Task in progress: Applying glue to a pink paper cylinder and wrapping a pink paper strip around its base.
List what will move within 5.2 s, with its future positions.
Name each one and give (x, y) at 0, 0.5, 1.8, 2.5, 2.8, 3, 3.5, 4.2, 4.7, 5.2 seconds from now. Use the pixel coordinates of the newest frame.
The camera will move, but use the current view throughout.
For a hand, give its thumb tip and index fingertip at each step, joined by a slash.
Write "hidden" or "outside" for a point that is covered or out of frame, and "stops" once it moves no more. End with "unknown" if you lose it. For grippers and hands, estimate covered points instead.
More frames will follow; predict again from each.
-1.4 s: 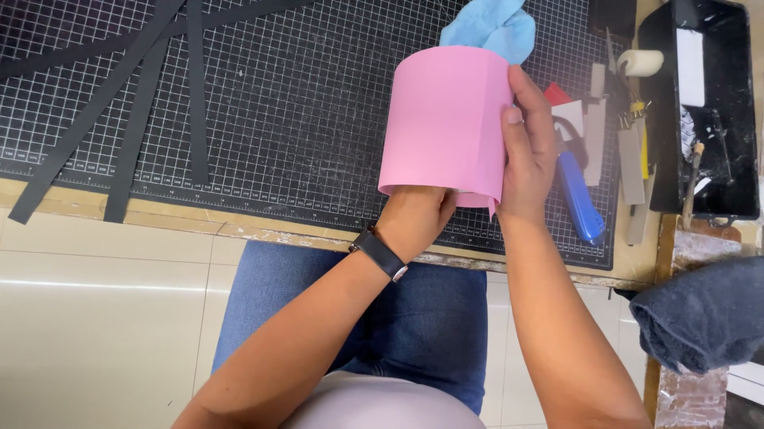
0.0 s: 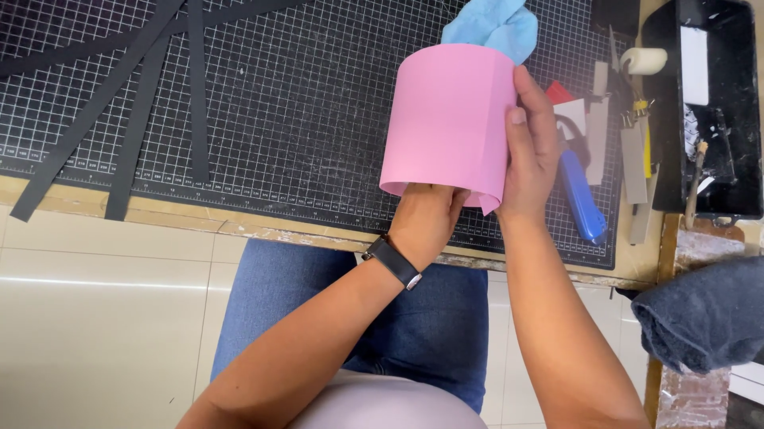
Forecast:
left hand: (462, 190)/(457, 182) (465, 196)/(462, 185) (466, 193)/(463, 186) (474, 196)/(465, 189) (473, 195)/(468, 188) (478, 194)/(473, 188) (504, 226)/(474, 169) (482, 198)/(484, 191) (486, 194)/(485, 191) (486, 209)/(485, 195)
right hand: (516, 114)/(521, 78) (513, 113)/(521, 75) (517, 114)/(524, 78) (520, 116)/(526, 80) (519, 117)/(526, 82) (522, 117)/(527, 84) (531, 123)/(533, 87) (534, 126)/(537, 91) (531, 128)/(536, 94) (531, 130)/(534, 98)

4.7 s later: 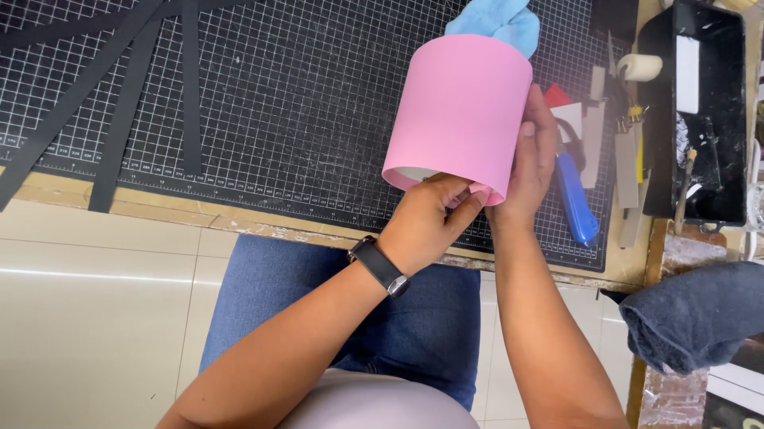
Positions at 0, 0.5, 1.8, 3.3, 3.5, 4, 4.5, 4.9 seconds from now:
pink paper cylinder: (458, 117) (462, 117) (464, 122) (472, 126) stops
left hand: (489, 195)/(488, 192) (488, 210)/(486, 196) (465, 196)/(462, 188) (441, 231)/(436, 187) (461, 239)/(459, 194) (462, 240)/(462, 193) (467, 240)/(472, 193) (461, 236)/(476, 195)
right hand: (536, 130)/(541, 96) (536, 132)/(539, 101) (533, 121)/(535, 87) (536, 110)/(548, 72) (533, 111)/(545, 74) (535, 112)/(547, 75) stops

